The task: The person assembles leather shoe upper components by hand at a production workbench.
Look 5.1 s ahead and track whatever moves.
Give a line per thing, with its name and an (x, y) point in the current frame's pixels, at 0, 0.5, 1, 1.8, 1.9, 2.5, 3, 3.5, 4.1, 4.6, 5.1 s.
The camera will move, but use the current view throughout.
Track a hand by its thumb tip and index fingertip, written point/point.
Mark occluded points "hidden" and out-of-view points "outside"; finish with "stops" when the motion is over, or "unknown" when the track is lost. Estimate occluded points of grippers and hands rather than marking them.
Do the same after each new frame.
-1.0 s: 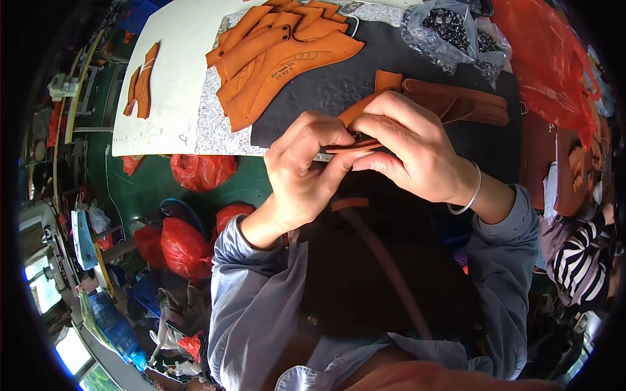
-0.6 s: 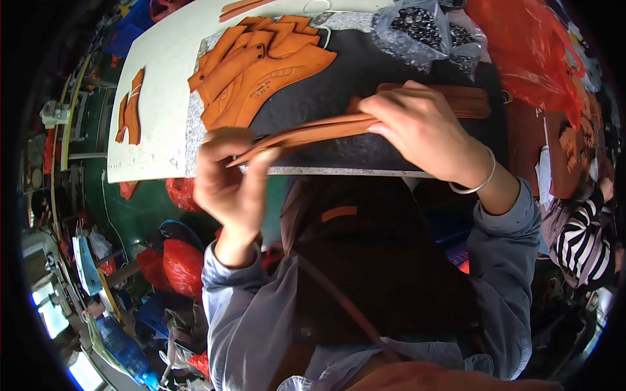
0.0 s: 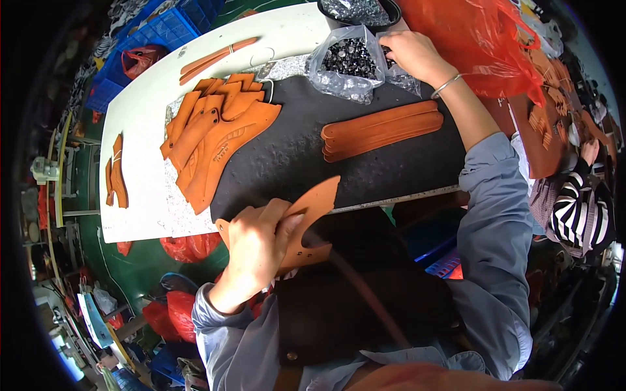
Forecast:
orange leather shoe upper with attached strap: (291, 233) (294, 223) (292, 213) (289, 229) (285, 220) (287, 231) (286, 218) (288, 230) (279, 237) (127, 208) (141, 191)
left hand: (295, 218)/(285, 216) (300, 207)/(289, 206) (294, 193)/(286, 193) (304, 212)/(293, 206) (304, 215)/(289, 211) (303, 200)/(288, 195) (309, 206)/(291, 204) (327, 233)/(301, 222) (311, 224)/(290, 217) (153, 157)/(139, 165) (206, 173)/(193, 166)
right hand: (383, 48)/(382, 45) (394, 38)/(396, 38) (398, 35)/(395, 34) (320, 183)/(328, 175) (323, 186)/(336, 181) (341, 73)/(333, 66) (336, 68)/(334, 62) (309, 208)/(319, 211) (303, 238)/(301, 213) (268, 217)/(233, 152) (393, 132)/(387, 115)

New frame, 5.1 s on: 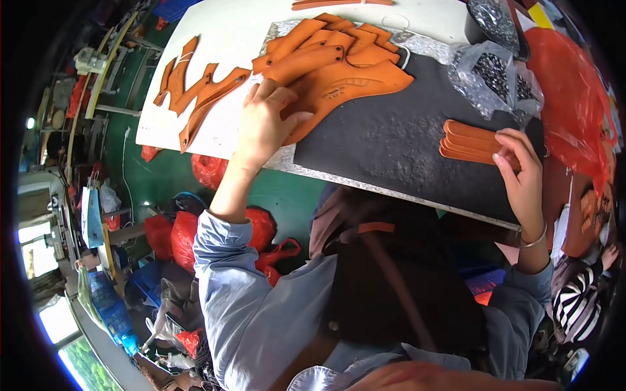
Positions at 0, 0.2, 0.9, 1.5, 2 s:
orange embossed leather shoe upper panel: (328, 90) (336, 87) (434, 159) (427, 153) (436, 151)
narrow orange leather strap: (479, 137) (475, 137) (507, 148) (425, 176) (429, 168)
left hand: (297, 108)/(286, 95) (299, 108)/(288, 106) (378, 190)/(374, 169) (364, 190)/(380, 178) (360, 197)/(376, 183)
right hand: (498, 156)/(500, 139) (508, 151)/(512, 142) (533, 161)/(538, 166) (455, 163)/(453, 157) (513, 76)/(514, 74)

